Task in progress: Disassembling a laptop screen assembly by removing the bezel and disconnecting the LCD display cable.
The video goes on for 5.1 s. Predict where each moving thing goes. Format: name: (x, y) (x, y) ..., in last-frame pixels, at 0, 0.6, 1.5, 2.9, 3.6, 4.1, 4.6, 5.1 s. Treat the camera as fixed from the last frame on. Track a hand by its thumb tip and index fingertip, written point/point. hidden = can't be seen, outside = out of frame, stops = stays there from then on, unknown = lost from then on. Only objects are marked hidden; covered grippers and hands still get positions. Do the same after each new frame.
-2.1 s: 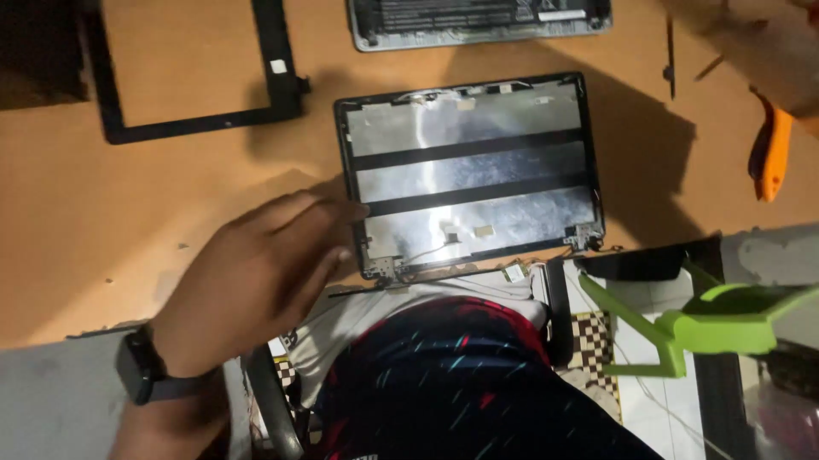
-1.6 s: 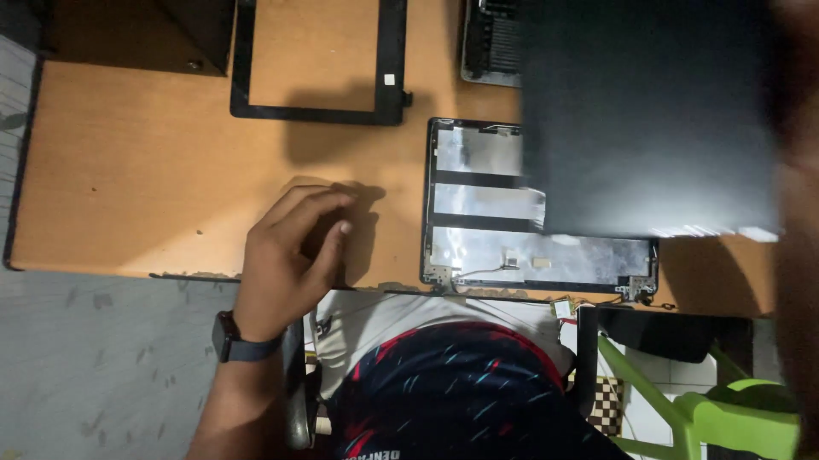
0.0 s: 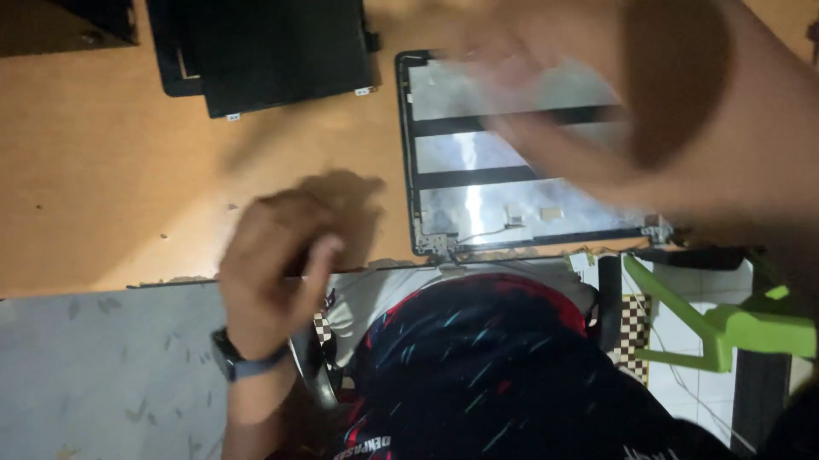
foil-lined laptop lid cover: (531, 160) (531, 160) (535, 129) (544, 132) (530, 125) (524, 122) stops
left hand: (338, 243)/(337, 223) (439, 269)/(429, 256) (433, 242)/(433, 243) (409, 209)/(399, 170) (402, 199)/(389, 165) (398, 195)/(387, 166) (393, 189)/(390, 161) (389, 186)/(391, 154)

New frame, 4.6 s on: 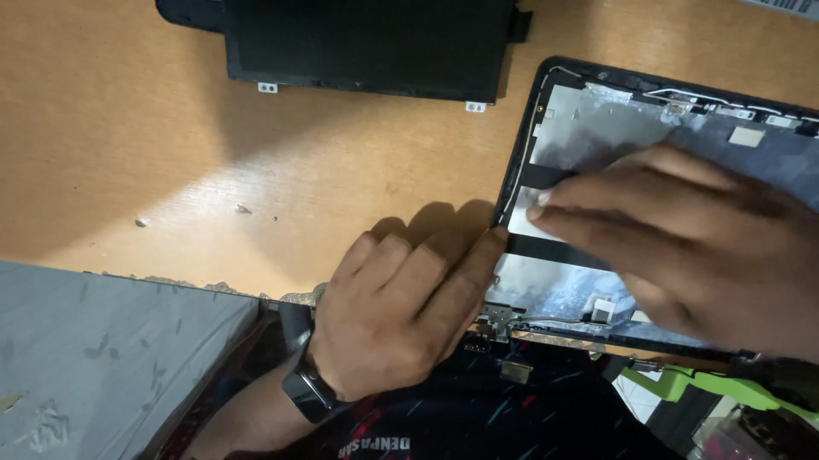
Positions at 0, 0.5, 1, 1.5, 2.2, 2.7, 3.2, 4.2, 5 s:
left hand: (488, 264)/(500, 233) (488, 264)/(504, 222) (488, 269)/(507, 218) (492, 270)/(511, 215) (494, 271)/(513, 214) (490, 271)/(507, 213) (480, 268)/(504, 202) (488, 265)/(508, 197) (487, 262)/(509, 198)
right hand: (604, 230)/(538, 215) (612, 215)/(533, 195) (551, 201)/(538, 179) (560, 207)/(538, 179) (550, 172)/(529, 158) (530, 159)/(524, 160) (543, 168)/(512, 154) (505, 171)/(522, 167) (527, 152)/(524, 161)

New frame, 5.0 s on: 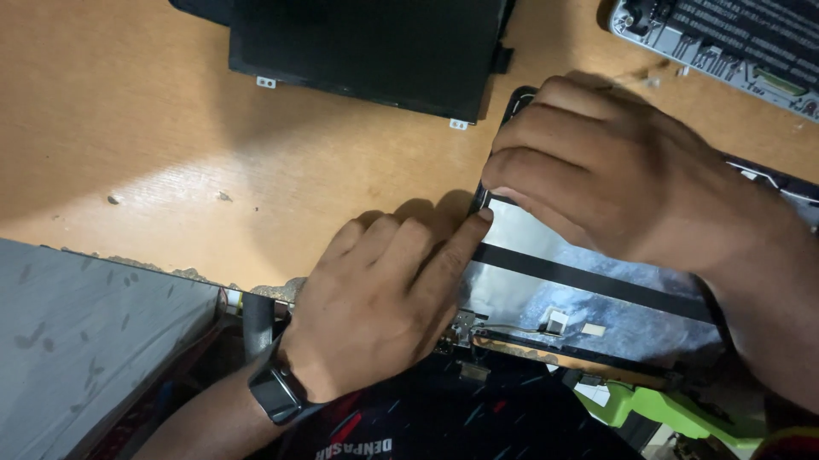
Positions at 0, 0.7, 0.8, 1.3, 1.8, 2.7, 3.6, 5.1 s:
foil-lined laptop lid cover: (633, 249) (635, 250) (635, 250) (637, 252) (640, 252) (668, 264) (645, 272) (652, 281)
left hand: (458, 269)/(483, 211) (462, 266)/(486, 207) (464, 267)/(485, 208) (470, 269)/(485, 211) (474, 272)/(481, 201) (449, 259)/(464, 215) (462, 268)/(472, 238) (483, 243)/(493, 186)
right hand: (501, 171)/(498, 179) (483, 188)/(492, 189) (481, 192)/(493, 190) (479, 188)/(493, 193) (536, 152)/(523, 144) (569, 86)/(578, 73) (532, 127)/(529, 117) (535, 131)/(536, 131)

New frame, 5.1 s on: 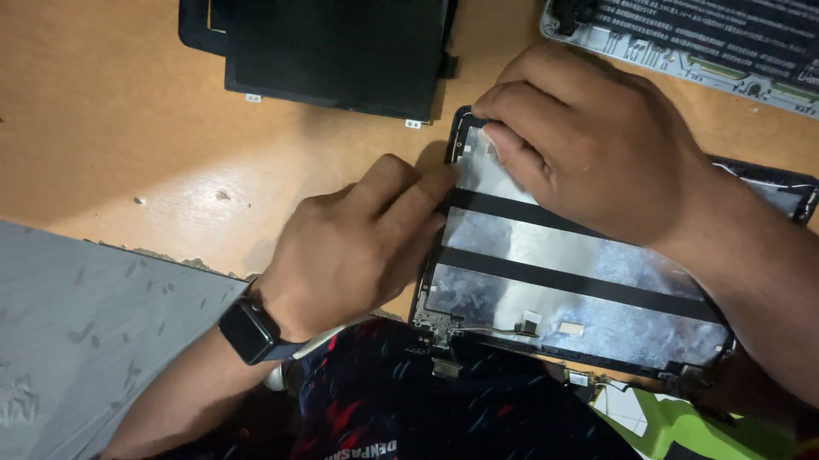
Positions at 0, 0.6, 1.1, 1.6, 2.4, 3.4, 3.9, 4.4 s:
left hand: (444, 224)/(451, 170) (422, 229)/(454, 185) (435, 209)/(455, 181) (398, 225)/(422, 194) (450, 241)/(458, 187) (447, 238)/(453, 180) stops
right hand: (488, 120)/(489, 120) (489, 121)/(488, 120) (493, 121)/(488, 118) (493, 124)/(492, 122) (493, 120)/(493, 121) (466, 158)/(465, 167) (473, 160)/(469, 165) (479, 168)/(471, 167)

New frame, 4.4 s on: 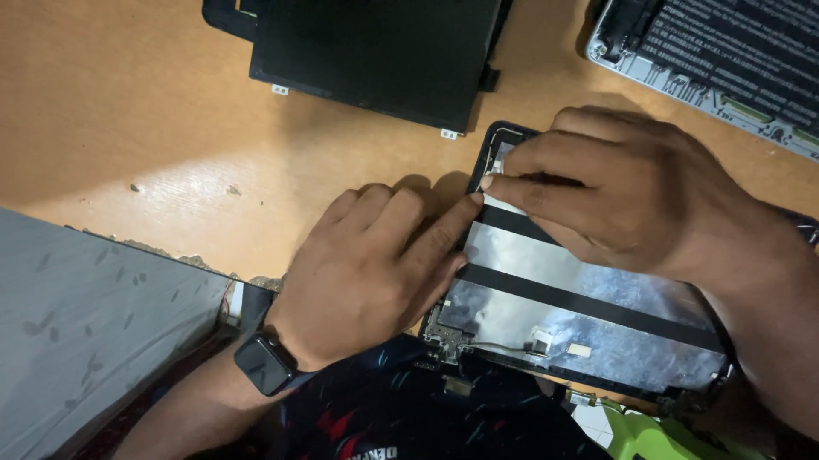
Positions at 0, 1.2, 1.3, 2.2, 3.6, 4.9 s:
left hand: (464, 255)/(473, 198) (468, 256)/(476, 196) (467, 256)/(478, 195) (468, 254)/(478, 194) (469, 257)/(481, 192) (498, 234)/(490, 132)
right hand: (503, 188)/(497, 187) (507, 167)/(496, 172) (507, 166)/(496, 172) (504, 166)/(493, 176) (562, 143)/(526, 122) (551, 144)/(543, 138)

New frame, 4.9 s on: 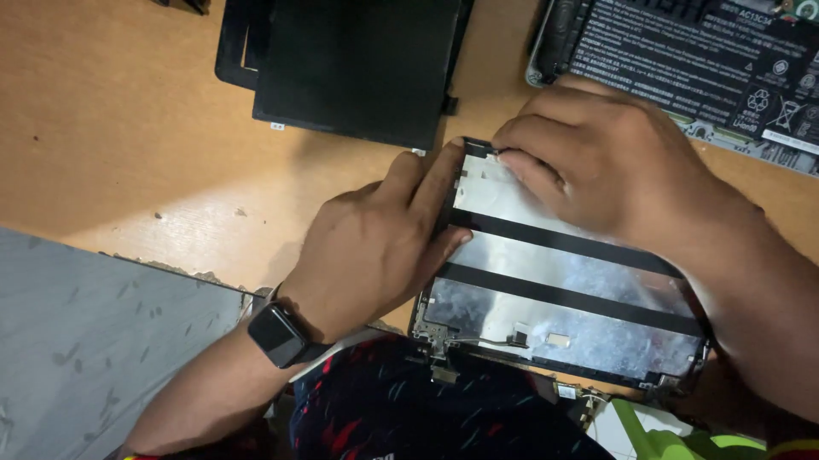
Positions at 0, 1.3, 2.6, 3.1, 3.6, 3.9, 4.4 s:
foil-lined laptop lid cover: (582, 268) (583, 269) (571, 222) (564, 214) (569, 226) (573, 225) (570, 219)
left hand: (471, 232)/(454, 145) (471, 227)/(465, 149) (440, 196)/(455, 164) (436, 191)/(456, 165) (473, 215)/(472, 145) (464, 199)/(464, 149) (452, 184)/(460, 151)
right hand: (509, 152)/(502, 148) (538, 159)/(539, 162) (551, 145)/(537, 135) (532, 158)/(528, 154) (535, 172)/(527, 157) (544, 164)/(536, 141) (534, 163)/(532, 152)

